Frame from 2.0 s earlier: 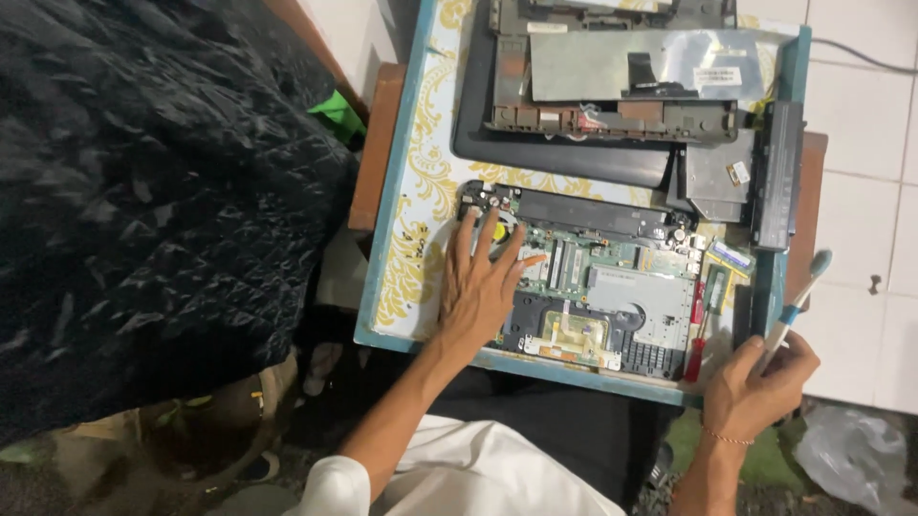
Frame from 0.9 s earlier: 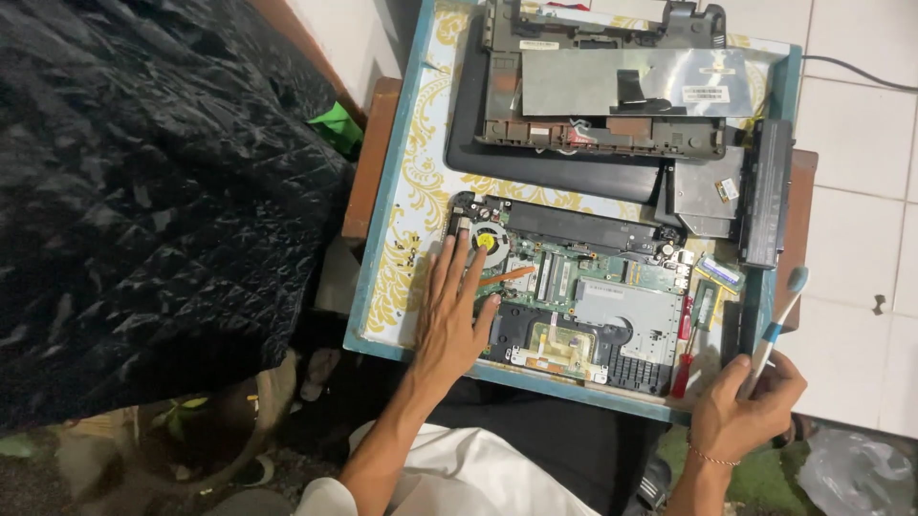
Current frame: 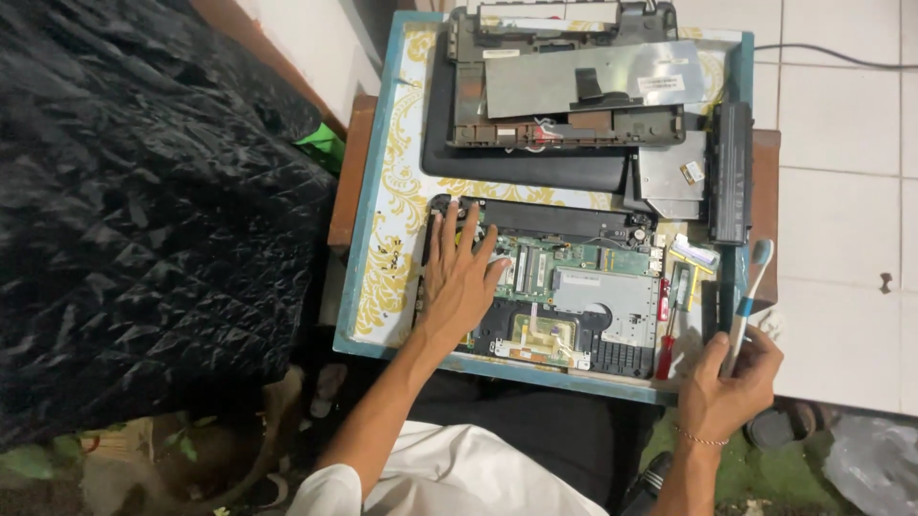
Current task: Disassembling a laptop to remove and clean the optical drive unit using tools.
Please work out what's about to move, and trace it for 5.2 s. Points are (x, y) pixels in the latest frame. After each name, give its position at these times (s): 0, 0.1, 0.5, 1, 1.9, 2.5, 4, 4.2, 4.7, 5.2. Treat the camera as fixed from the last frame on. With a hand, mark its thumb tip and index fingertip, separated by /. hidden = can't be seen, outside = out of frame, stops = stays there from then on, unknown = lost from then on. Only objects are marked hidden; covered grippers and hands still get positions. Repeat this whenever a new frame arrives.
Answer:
blue and white toothbrush: (746, 305) (744, 305) (749, 306) (742, 306) (745, 312) (731, 308) (731, 302) (699, 303) (664, 294) (661, 298)
left hand: (508, 261)/(493, 229) (511, 262)/(492, 227) (512, 259)/(499, 232) (554, 280)/(549, 246) (539, 283)/(532, 246) (380, 281)/(369, 245) (387, 272)/(338, 238) (390, 275)/(346, 237) stops
right hand: (724, 340)/(743, 329) (724, 338)/(743, 327) (722, 335)/(747, 327) (722, 335)/(740, 326) (725, 339)/(744, 332) (714, 336)/(731, 332) (715, 328)/(726, 328) (689, 326)/(705, 323) (668, 314)/(674, 316) (701, 262)/(706, 242)

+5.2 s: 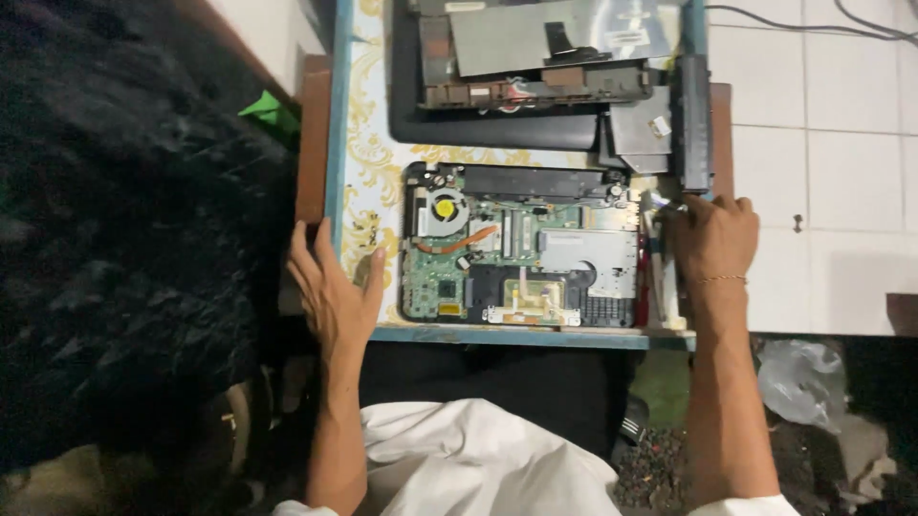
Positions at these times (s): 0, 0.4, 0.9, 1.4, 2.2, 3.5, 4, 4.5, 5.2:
RAM stick with blue and white label: (670, 206) (677, 204) (562, 249) (544, 238) (533, 232) stops
left hand: (382, 253)/(327, 223) (382, 253)/(322, 223) (378, 250)/(324, 220) (377, 249)/(325, 222) (379, 250)/(328, 222) (381, 250)/(329, 221) (380, 250)/(329, 222) (381, 250)/(331, 220) (532, 258)/(527, 209)
right hand: (681, 217)/(685, 198) (689, 219)/(700, 207) (574, 244)/(576, 231) (564, 247)/(562, 236) (535, 229)/(540, 206) (539, 234)/(543, 208) (539, 231)/(544, 209) (537, 233)/(543, 210) (538, 232)/(544, 217)

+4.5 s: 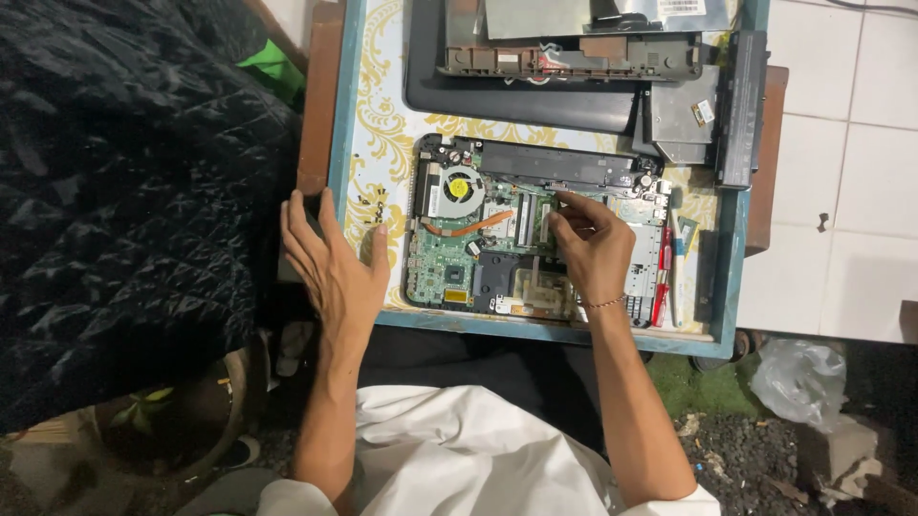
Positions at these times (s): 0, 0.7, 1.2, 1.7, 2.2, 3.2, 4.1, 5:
green RAM stick: (686, 235) (686, 235) (686, 235) (686, 235) (686, 235) (686, 235) (717, 239) (558, 225)
left hand: (383, 227)/(330, 190) (545, 248)/(545, 195) (529, 250)/(541, 195) (530, 254)/(543, 199) (530, 253)/(545, 198) (538, 253)/(550, 189) (533, 253)/(548, 193) (521, 253)/(532, 199)
right hand: (552, 221)/(560, 197) (553, 221)/(562, 205) (551, 217)/(562, 204) (551, 218)/(562, 205) (551, 218)/(578, 194) (699, 234)/(705, 231) (719, 238)/(734, 213) (566, 235)/(586, 218)

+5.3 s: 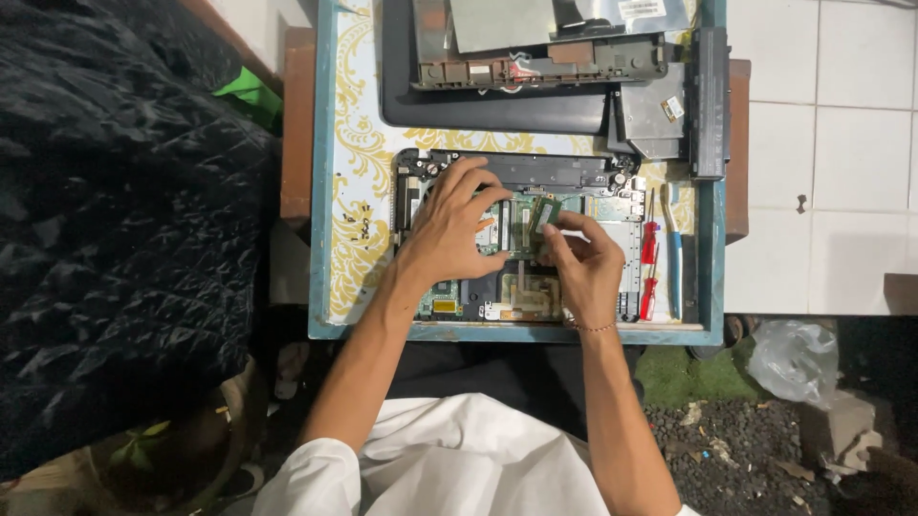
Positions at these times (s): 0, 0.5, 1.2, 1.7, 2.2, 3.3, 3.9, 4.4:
green RAM stick: (544, 218) (534, 214) (524, 224) (522, 226) (520, 224) stops
right hand: (547, 230)/(553, 214) (554, 221)/(544, 212) (523, 226)/(538, 201) (519, 225)/(538, 199) (519, 225)/(532, 210) (518, 227)/(526, 210) stops

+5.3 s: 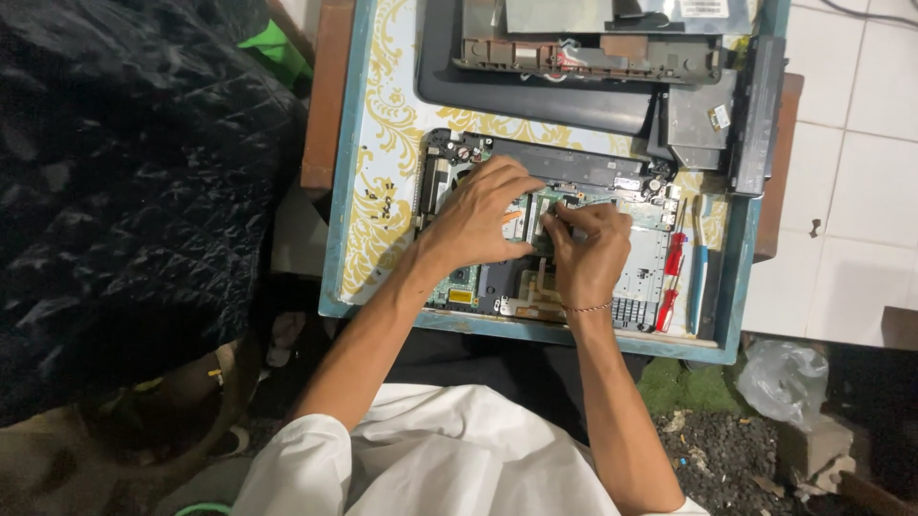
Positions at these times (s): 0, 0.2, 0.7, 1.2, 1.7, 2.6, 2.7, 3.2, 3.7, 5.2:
left hand: (529, 244)/(540, 188) (528, 244)/(538, 185) (531, 247)/(540, 190) (552, 256)/(562, 205) (516, 265)/(511, 201) (417, 248)/(426, 233) (403, 250)/(426, 234) (389, 248)/(410, 227) (443, 292)/(394, 244) (432, 267)/(406, 230)
right hand: (545, 219)/(557, 207) (545, 215)/(599, 180) (564, 217)/(628, 193) (625, 293)/(647, 290) (632, 292)/(646, 287) (621, 289)/(628, 288) (619, 288)/(628, 288) (616, 281)/(624, 281) (652, 296)/(673, 288) (636, 299)/(656, 295)

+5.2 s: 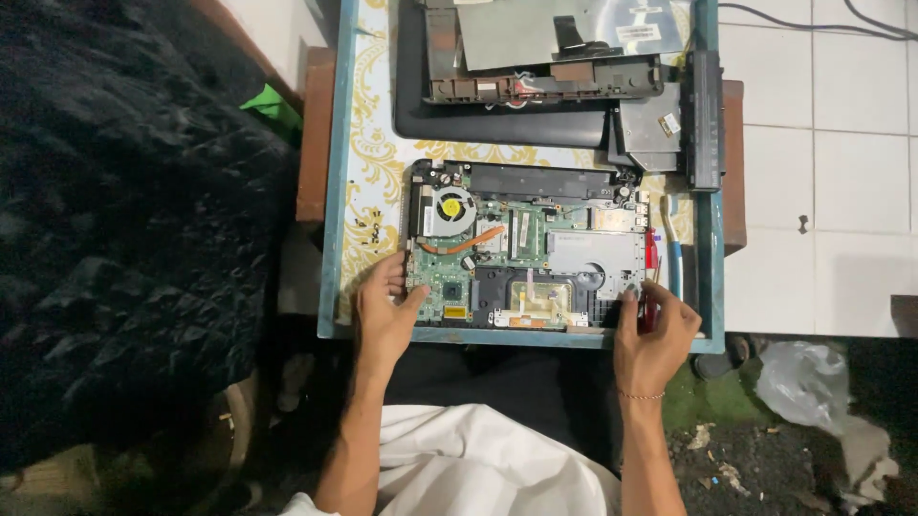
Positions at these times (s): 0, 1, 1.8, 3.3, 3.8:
left hand: (428, 283)/(402, 253) (401, 300)/(402, 278) (409, 289)/(405, 278) (514, 257)/(526, 228) (512, 274)/(534, 216)
right hand: (626, 296)/(643, 290) (613, 286)/(614, 269) (616, 283)/(618, 271) (624, 278)/(618, 277) (629, 274)/(623, 275)

